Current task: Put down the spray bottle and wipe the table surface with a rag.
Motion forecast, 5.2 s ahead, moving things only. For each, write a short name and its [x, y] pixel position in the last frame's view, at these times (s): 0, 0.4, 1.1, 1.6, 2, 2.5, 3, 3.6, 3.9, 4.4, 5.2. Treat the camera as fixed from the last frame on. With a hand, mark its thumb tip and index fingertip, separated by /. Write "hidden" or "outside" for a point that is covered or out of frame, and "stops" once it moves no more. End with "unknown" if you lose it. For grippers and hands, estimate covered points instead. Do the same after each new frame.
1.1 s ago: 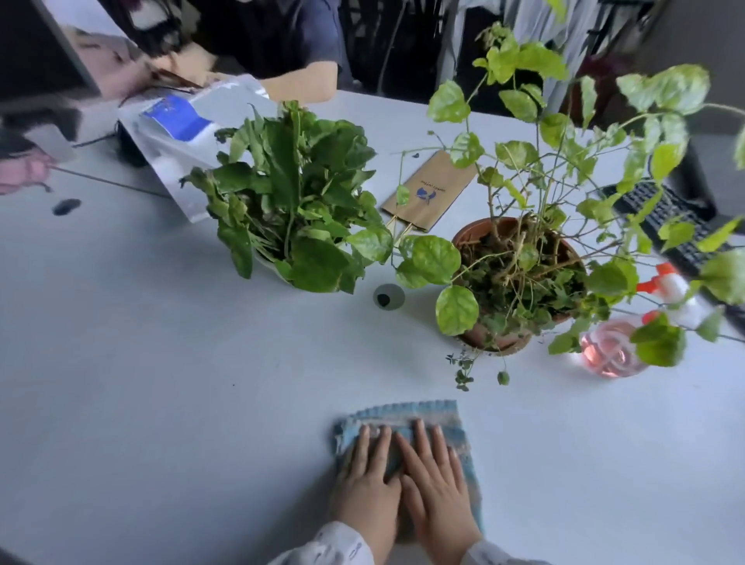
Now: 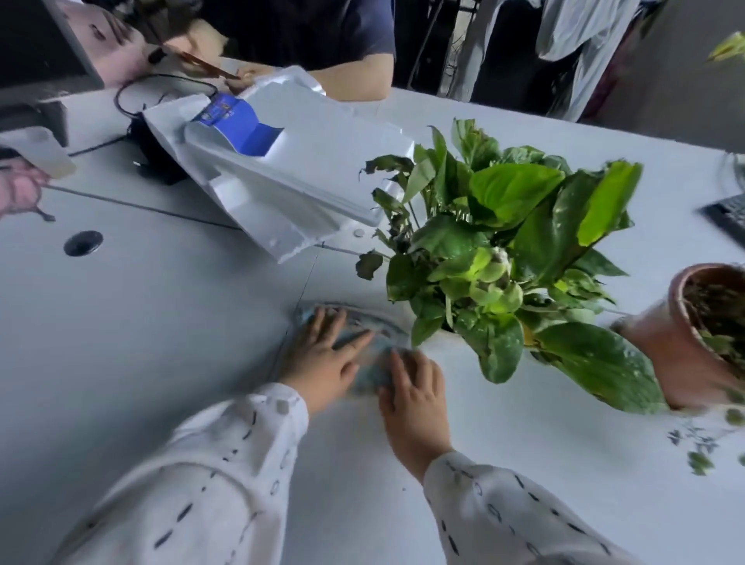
blue and beige striped rag: [361, 344] [326, 397] outside [337, 539] outside outside [612, 557] outside outside outside outside
left hand: [360, 365]/[372, 331] [332, 439]/[338, 392] outside outside/[358, 522] outside outside outside outside outside outside outside
right hand: [387, 385]/[396, 354] [375, 437]/[366, 398] outside outside/[356, 563] outside outside outside outside outside outside outside

